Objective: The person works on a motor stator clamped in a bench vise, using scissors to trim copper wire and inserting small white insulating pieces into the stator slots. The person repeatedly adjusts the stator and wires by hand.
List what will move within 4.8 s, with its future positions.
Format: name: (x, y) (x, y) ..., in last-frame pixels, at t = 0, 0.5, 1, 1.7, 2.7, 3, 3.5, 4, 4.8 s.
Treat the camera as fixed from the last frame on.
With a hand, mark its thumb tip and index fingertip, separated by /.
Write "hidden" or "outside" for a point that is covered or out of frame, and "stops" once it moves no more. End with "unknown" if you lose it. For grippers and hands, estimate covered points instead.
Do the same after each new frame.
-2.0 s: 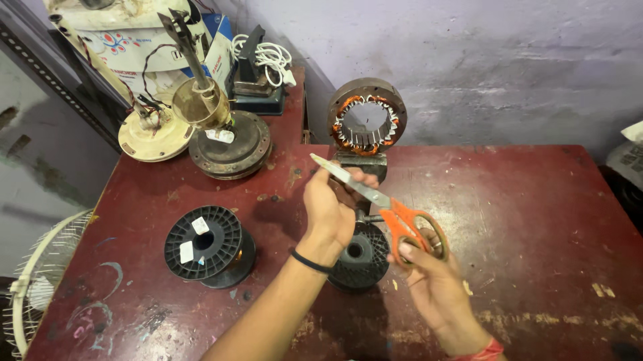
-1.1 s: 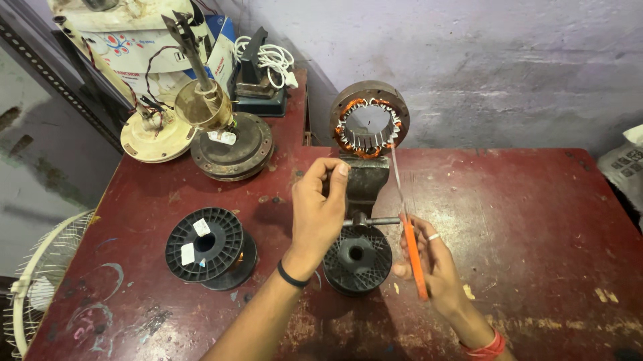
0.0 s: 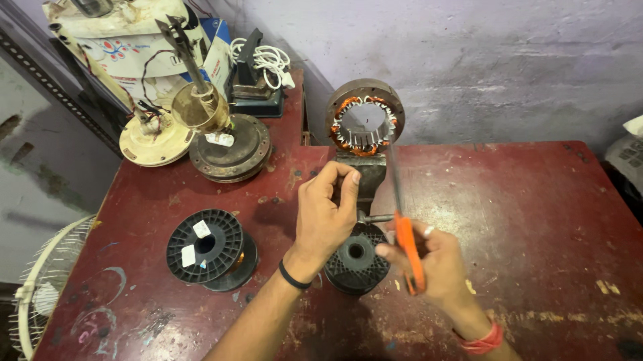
orange-handled scissors: (400, 221) (458, 226) (450, 254) stops
thin copper wire: (355, 171) (345, 167) (362, 177) (376, 180) (372, 179) (375, 179) (378, 179) (379, 178) (385, 177)
left hand: (355, 173)/(353, 180) (340, 169)/(348, 169) (357, 178)/(364, 181) (371, 180)/(376, 190) (367, 179)/(370, 189) (368, 177)/(374, 187) (373, 180)/(377, 191) (375, 180)/(381, 189) (384, 179)/(385, 188)
right hand: (380, 253)/(387, 226) (459, 257)/(479, 237) (430, 223)/(433, 205) (383, 180)/(390, 175) (378, 174)/(375, 177) (384, 175)/(377, 175) (389, 176)/(382, 176) (385, 174)/(384, 175) (395, 174)/(387, 172)

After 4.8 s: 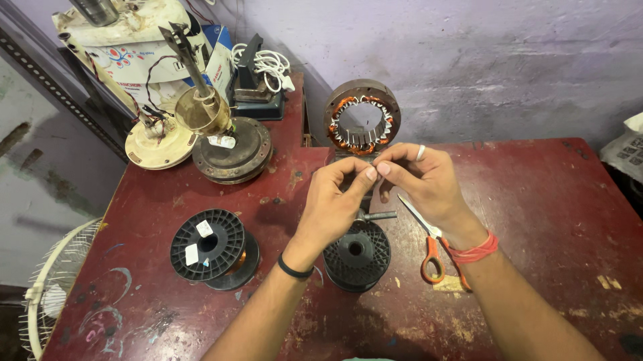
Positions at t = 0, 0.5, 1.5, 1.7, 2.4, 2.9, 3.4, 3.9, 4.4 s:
thin copper wire: (376, 169) (379, 173) (380, 173) (383, 176) (383, 179) (383, 179) (383, 179) (341, 183) (328, 145)
left hand: (374, 171)/(377, 180) (378, 174)/(380, 182) (377, 177)/(378, 181) (376, 176)/(384, 182) (378, 180)/(386, 188) (379, 182)/(388, 190) (372, 184)/(377, 189) (296, 210)/(303, 193) (319, 127)/(321, 86)
right hand: (386, 167)/(379, 164) (388, 172)/(381, 167) (386, 169)/(389, 163) (398, 169)/(388, 162) (392, 173)/(379, 172) (387, 171)/(381, 173) (409, 167)/(398, 160) (370, 183)/(366, 169) (337, 156)/(328, 144)

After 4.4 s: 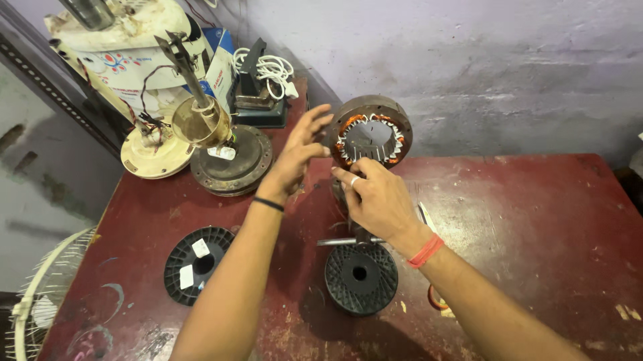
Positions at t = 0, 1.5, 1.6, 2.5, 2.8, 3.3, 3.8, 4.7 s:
thin copper wire: (336, 172) hidden hidden hidden hidden hidden hidden (384, 186)
left hand: (326, 152)/(328, 107) (346, 158)/(354, 132) (346, 159)/(353, 135) (353, 166)/(351, 130) (352, 167)/(348, 130) (348, 163)/(347, 129) (348, 162)/(347, 134) (345, 166)/(348, 144)
right hand: (345, 184)/(335, 171) (366, 178)/(371, 160) (362, 177)/(365, 156) (388, 164)/(424, 119) (362, 165)/(364, 140) (360, 166)/(362, 140) (360, 167)/(363, 139) (419, 205)/(421, 197)

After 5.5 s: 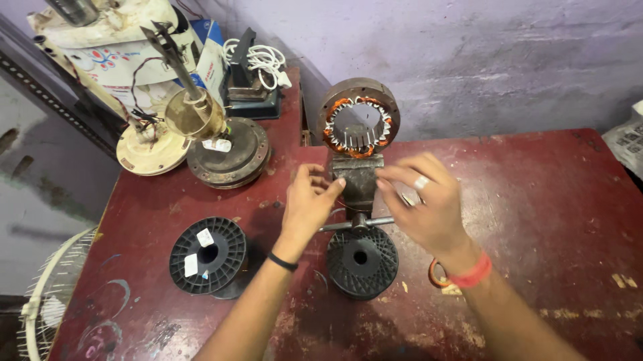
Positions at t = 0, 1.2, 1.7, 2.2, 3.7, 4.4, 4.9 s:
thin copper wire: (362, 174) (338, 188) (342, 193) (297, 149) (300, 176) (334, 180) (329, 194)
left hand: (340, 182)/(320, 171) (342, 259)/(331, 225) (379, 273)/(365, 243) (232, 135)/(238, 163) (253, 177)/(243, 200) (315, 192)/(313, 185) (305, 204)/(304, 207)
right hand: (384, 185)/(385, 174) (339, 161)/(342, 158) (340, 160)/(343, 159) (346, 158)/(349, 156) (354, 173)/(352, 169) (353, 173)/(354, 167) (379, 173)/(380, 146)

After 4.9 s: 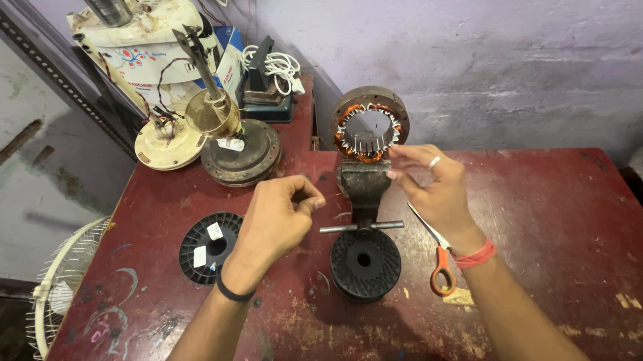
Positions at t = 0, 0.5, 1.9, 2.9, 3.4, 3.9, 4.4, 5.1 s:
thin copper wire: (340, 191) (352, 174) (348, 142) (362, 152) (368, 155) (363, 152) (365, 153) (349, 158)
left hand: (316, 198)/(315, 202) (341, 182)/(337, 190) (346, 139)/(341, 152) (364, 149)/(357, 154) (368, 152)/(363, 151) (368, 157)/(364, 145) (367, 158)/(366, 145) (347, 166)/(344, 162)
right hand: (389, 173)/(391, 147) (362, 156)/(367, 148) (455, 97)/(432, 116) (378, 114)/(372, 118) (373, 128)/(372, 121) (371, 130)/(363, 121) (368, 131)/(359, 121) (366, 131)/(365, 124)

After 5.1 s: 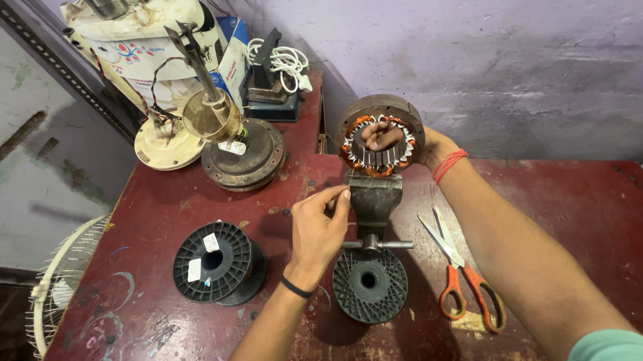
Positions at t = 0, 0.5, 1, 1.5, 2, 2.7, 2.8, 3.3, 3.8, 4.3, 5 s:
thin copper wire: (351, 180) (348, 186) (348, 194) (346, 205) (339, 205) stops
left hand: (347, 192)/(345, 186) (345, 200)/(343, 193) (345, 210)/(343, 201) (342, 225)/(339, 217) (341, 227)/(325, 211) (357, 162)/(358, 137) (356, 162)/(356, 138) (358, 164)/(355, 140) (356, 166)/(358, 139) stops
right hand: (372, 147)/(372, 139) (372, 137)/(364, 132) (364, 143)/(375, 143) (366, 145)/(361, 145) (368, 145)/(367, 145) (381, 179)/(384, 163) (369, 183)/(369, 162) (358, 182)/(365, 167) (381, 178)/(388, 175) (373, 166)/(384, 132) (371, 172)/(384, 136)

